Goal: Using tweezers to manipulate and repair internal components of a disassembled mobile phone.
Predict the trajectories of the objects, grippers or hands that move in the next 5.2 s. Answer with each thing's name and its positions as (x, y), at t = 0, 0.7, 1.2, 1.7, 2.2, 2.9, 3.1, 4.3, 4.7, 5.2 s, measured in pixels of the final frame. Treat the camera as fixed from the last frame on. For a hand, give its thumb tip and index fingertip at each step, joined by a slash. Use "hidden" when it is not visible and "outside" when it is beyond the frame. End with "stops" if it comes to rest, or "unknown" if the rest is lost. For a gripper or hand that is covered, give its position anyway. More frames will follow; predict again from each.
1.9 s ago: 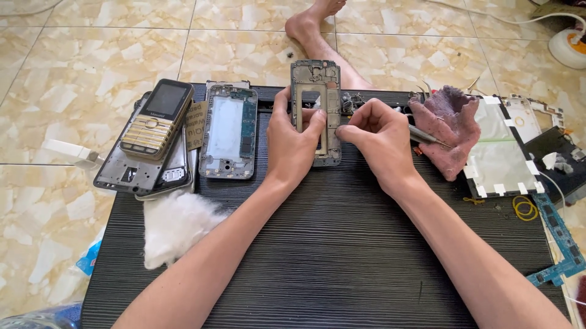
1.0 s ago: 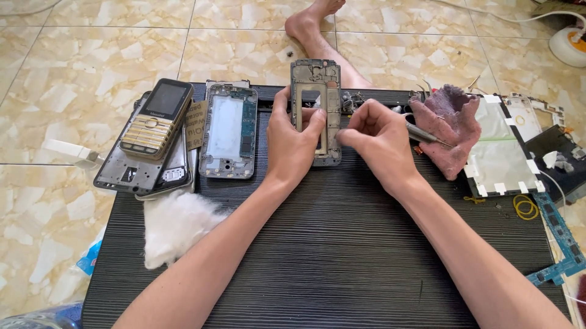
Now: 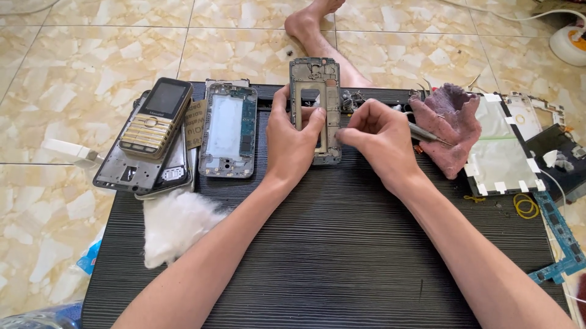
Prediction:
right hand: (343, 135)/(347, 129) (344, 134)/(351, 128) (341, 140)/(345, 134) (336, 146)/(343, 140) (338, 146)/(343, 139) (340, 144)/(347, 136) (340, 143)/(345, 136) (343, 133)/(353, 127) stops

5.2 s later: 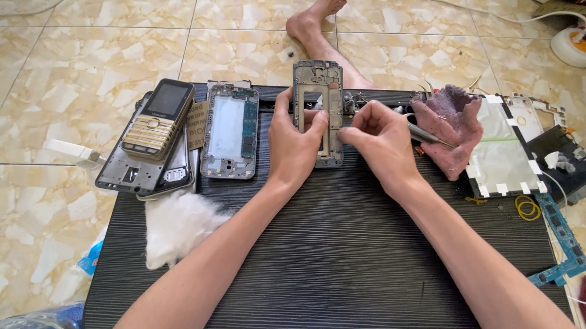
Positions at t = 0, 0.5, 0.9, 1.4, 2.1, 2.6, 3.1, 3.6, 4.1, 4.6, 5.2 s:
gray metal phone midframe: (319, 113) (318, 114) (317, 114) (317, 114) (318, 113) (317, 114) (316, 114) (317, 115) (317, 115) (316, 115) (308, 109)
small gray cleaning wad: (338, 134) (334, 140) (336, 137) (336, 138) (342, 132) (335, 138) (335, 140) (340, 133) (339, 132) (334, 144) (354, 139)
left hand: (323, 115)/(299, 89) (323, 116)/(298, 88) (323, 116)/(298, 90) (322, 115)/(298, 89) (323, 116)/(298, 90) (323, 116)/(298, 90) (322, 117)/(298, 89) (322, 118)/(298, 92) (321, 117)/(296, 92) (322, 116)/(296, 91) (314, 109)/(285, 90)
right hand: (342, 134)/(351, 131) (337, 140)/(343, 136) (339, 138)/(348, 134) (339, 137)/(348, 133) (346, 132)/(355, 127) (338, 137)/(348, 133) (337, 139)/(348, 134) (345, 131)/(356, 131) (345, 130)/(355, 129) (336, 145)/(346, 139) (359, 138)/(364, 136)

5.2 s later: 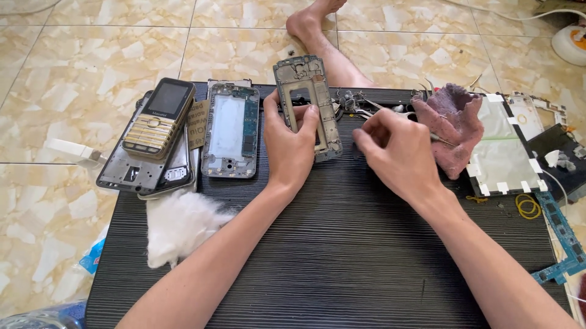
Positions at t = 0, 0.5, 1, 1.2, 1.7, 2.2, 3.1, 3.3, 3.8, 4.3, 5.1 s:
silver metal tweezers: (368, 115) (368, 115) (368, 115) (370, 124) (381, 127) (386, 123) (383, 136) stops
small gray cleaning wad: (354, 139) (357, 154) stops
right hand: (359, 138)/(364, 136) (381, 133)/(386, 124) (379, 132)/(385, 125) (375, 130)/(378, 124) (374, 128)/(366, 120) (370, 128)/(366, 101) (346, 130)/(360, 129) (347, 132)/(361, 130) (345, 132)/(358, 131) stops

